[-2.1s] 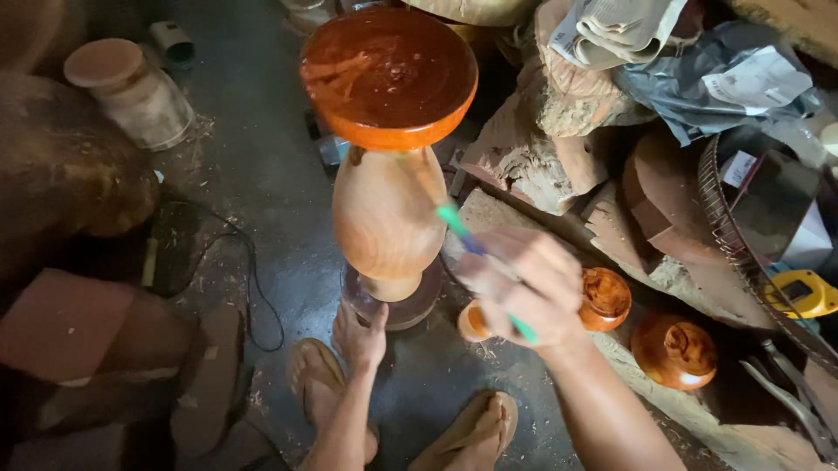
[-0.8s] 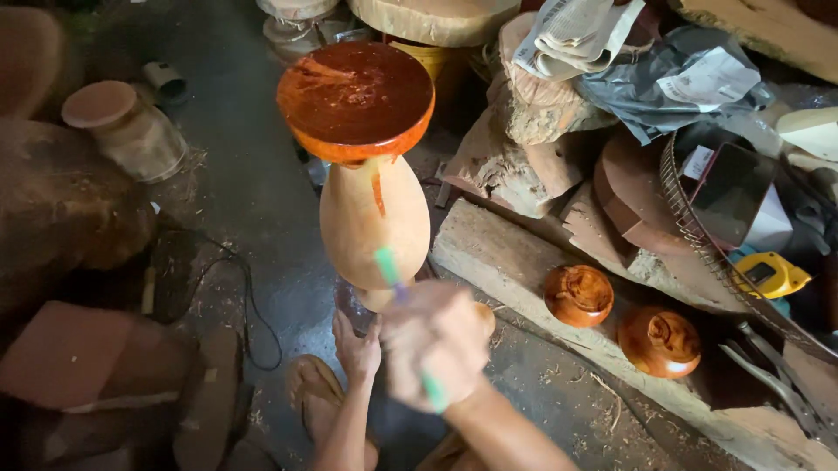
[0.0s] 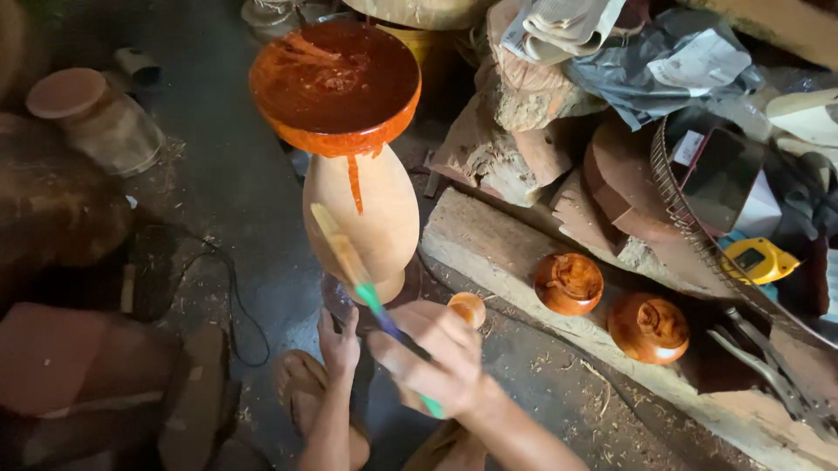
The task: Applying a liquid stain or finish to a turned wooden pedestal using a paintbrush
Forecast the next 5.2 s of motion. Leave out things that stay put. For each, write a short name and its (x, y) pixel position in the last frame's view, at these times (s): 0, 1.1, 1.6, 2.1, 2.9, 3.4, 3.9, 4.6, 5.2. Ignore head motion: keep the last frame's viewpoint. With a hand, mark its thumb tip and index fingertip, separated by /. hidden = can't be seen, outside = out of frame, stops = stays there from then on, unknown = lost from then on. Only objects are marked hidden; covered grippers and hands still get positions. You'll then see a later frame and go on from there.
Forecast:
green and blue handled paintbrush: (375, 306) (499, 306) (463, 227) (443, 256) (394, 261) (409, 210) (404, 222) stops
turned wooden pedestal: (354, 173) (354, 173) (354, 173) (354, 173) (362, 178) (373, 173) stops
left hand: (354, 302)/(324, 295) (346, 316)/(339, 315) (348, 316)/(330, 310) (354, 310)/(329, 301) (389, 330)/(347, 314) (376, 321)/(338, 314) (376, 323)/(342, 318) (384, 321)/(339, 312) (366, 319)/(340, 315)
right hand: (394, 353)/(379, 349) (502, 300)/(500, 299) (480, 253)/(496, 248) (440, 270)/(449, 264) (404, 284)/(390, 283) (431, 246)/(410, 239) (420, 259)/(416, 253) (443, 269)/(425, 263) (434, 251)/(425, 255)

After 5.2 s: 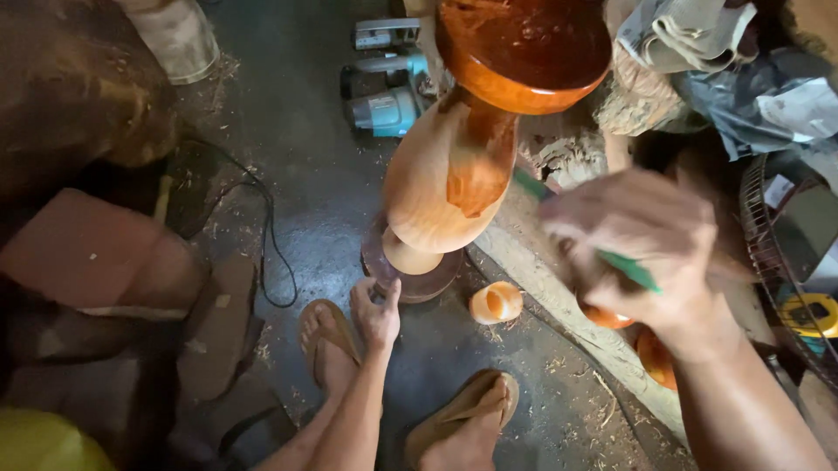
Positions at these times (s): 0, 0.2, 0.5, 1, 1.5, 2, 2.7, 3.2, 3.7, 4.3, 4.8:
green and blue handled paintbrush: (547, 196) (531, 231) (523, 254) (535, 303) (509, 293) (523, 303) (555, 315) (616, 285) (550, 185) (525, 216) (499, 301)
turned wooden pedestal: (469, 136) (469, 135) (470, 134) (453, 138) (451, 135) (451, 135) (451, 135) (462, 136) stops
left hand: (398, 284)/(370, 275) (402, 280)/(371, 266) (407, 291)/(370, 276) (393, 278)/(364, 267) (390, 279)/(365, 268) (389, 280)/(363, 270) (382, 271)/(362, 264) (391, 281)/(377, 273) stops
right hand: (570, 233)/(551, 235) (558, 251)/(534, 250) (547, 275)/(524, 279) (533, 296)/(532, 298) (501, 288)/(505, 291) (515, 299)/(510, 298) (555, 312)/(547, 316) (627, 312)/(623, 291) (557, 220)/(550, 214) (535, 241)/(529, 251) (522, 320)/(498, 316)

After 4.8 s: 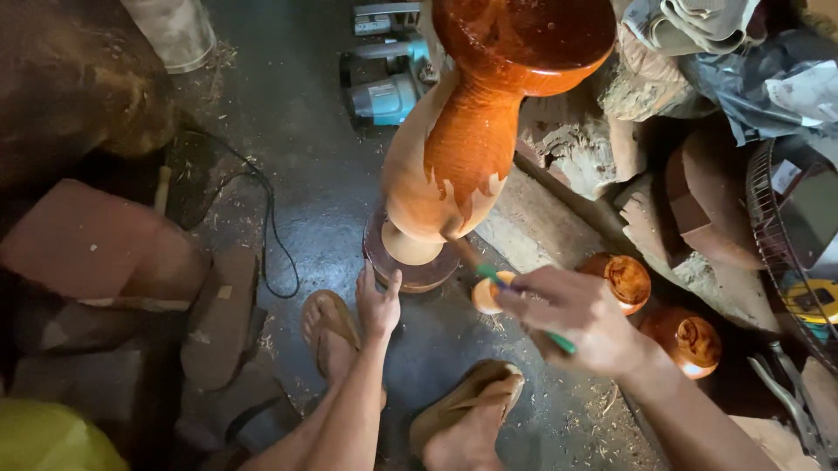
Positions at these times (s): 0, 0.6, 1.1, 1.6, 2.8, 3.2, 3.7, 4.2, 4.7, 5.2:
green and blue handled paintbrush: (503, 285) (534, 223) (540, 255) (507, 258) (484, 283) (519, 203) (524, 195) (518, 229) (534, 238) (507, 284)
left hand: (398, 272)/(368, 260) (399, 277)/(367, 262) (396, 272)/(366, 259) (392, 270)/(367, 257) (407, 275)/(368, 258) (401, 278)/(386, 280) (405, 275)/(370, 260) (400, 270)/(366, 252) stops
right hand: (526, 304)/(502, 300) (559, 269)/(528, 261) (560, 302)/(532, 276) (527, 289)/(526, 298) (501, 303)/(487, 300) (523, 240)/(518, 235) (522, 227)/(512, 221) (530, 268)/(512, 257) (552, 286)/(539, 281) (525, 321)/(510, 306)

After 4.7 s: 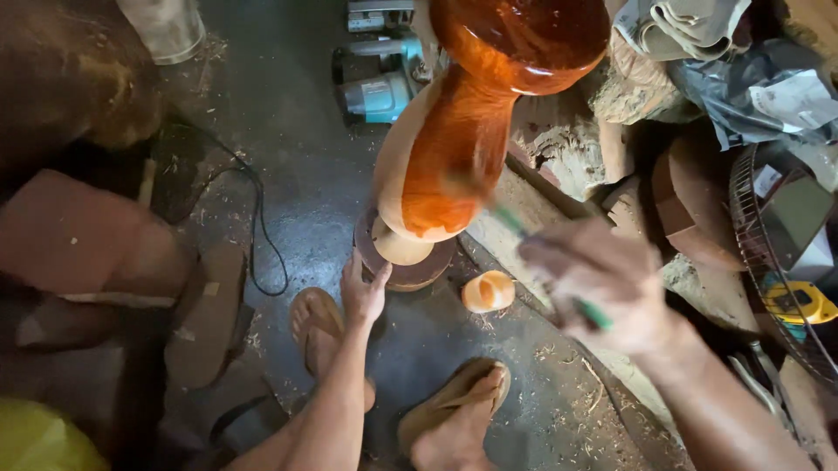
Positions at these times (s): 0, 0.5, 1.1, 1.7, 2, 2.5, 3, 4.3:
green and blue handled paintbrush: (526, 238) (499, 284) (521, 264) (515, 244) (505, 241) (513, 236) (519, 232) (479, 299)
left hand: (390, 267)/(359, 246) (390, 264)/(356, 246) (399, 275)/(359, 252) (400, 285)/(370, 271) (393, 271)/(361, 257) (394, 274)/(360, 257) (399, 286)/(368, 271) (398, 280)/(360, 267)
right hand: (543, 286)/(530, 281) (516, 321)/(501, 305) (533, 302)/(528, 292) (537, 266)/(516, 266) (505, 280)/(501, 271) (511, 309)/(500, 272) (526, 262)/(517, 260) (482, 331)/(482, 323)

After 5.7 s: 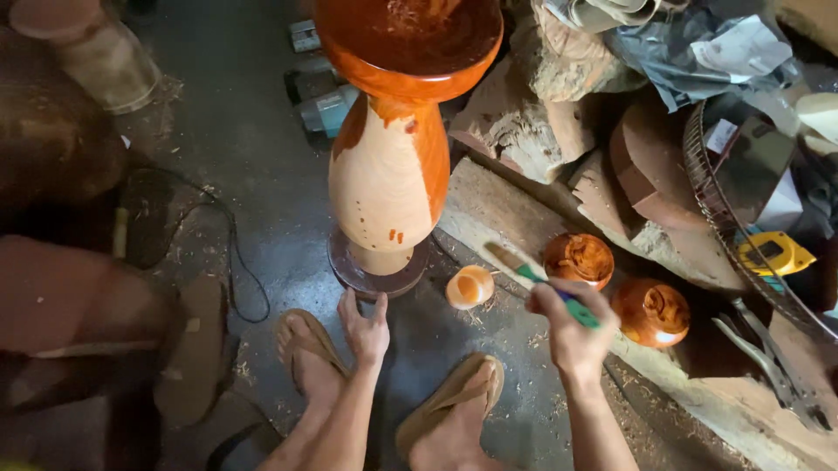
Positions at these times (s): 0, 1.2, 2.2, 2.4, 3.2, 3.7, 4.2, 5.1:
green and blue handled paintbrush: (541, 283) (485, 187) (448, 290) (470, 210) (469, 195) (465, 221) (458, 274) (454, 245)
turned wooden pedestal: (394, 131) (409, 131) (423, 126) (423, 123) (425, 123) (430, 124) (429, 124) (420, 125)
left hand: (385, 297)/(351, 289) (389, 292)/(346, 280) (375, 283)/(343, 275) (375, 282)/(342, 273) (389, 293)/(349, 281) (400, 300)/(359, 287) (390, 291)/(350, 281) (386, 294)/(350, 284)
right hand: (532, 286)/(543, 284) (494, 230)/(479, 228) (456, 303)/(448, 301) (471, 256)/(465, 249) (475, 266)/(471, 237) (474, 279)/(472, 249) (476, 299)/(456, 300) (460, 278)/(452, 277)

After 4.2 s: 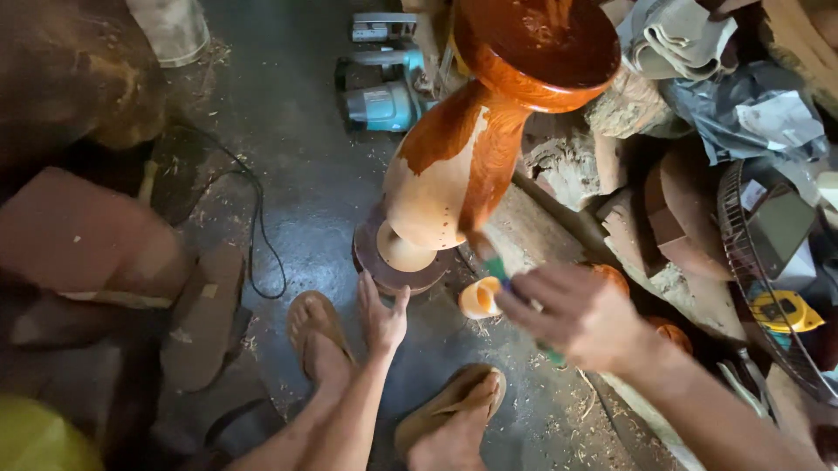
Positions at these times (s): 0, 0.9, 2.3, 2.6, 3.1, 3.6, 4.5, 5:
green and blue handled paintbrush: (505, 280) (512, 252) (506, 289) (480, 302) (516, 262) (561, 238) (513, 294) (523, 300)
turned wooden pedestal: (471, 132) (461, 131) (450, 135) (450, 135) (446, 130) (459, 126) (427, 142) (421, 141)
left hand: (405, 287)/(365, 271) (399, 290)/(363, 274) (373, 269)/(354, 258) (378, 275)/(358, 259) (376, 267)/(358, 253) (385, 281)/(372, 281) (379, 279)/(356, 267) (380, 280)/(357, 265)
right hand: (519, 307)/(501, 304) (512, 284)/(506, 281) (508, 320)/(495, 314) (480, 319)/(469, 311) (510, 310)/(511, 295) (557, 324)/(539, 272) (505, 292)/(512, 290) (521, 294)/(522, 293)

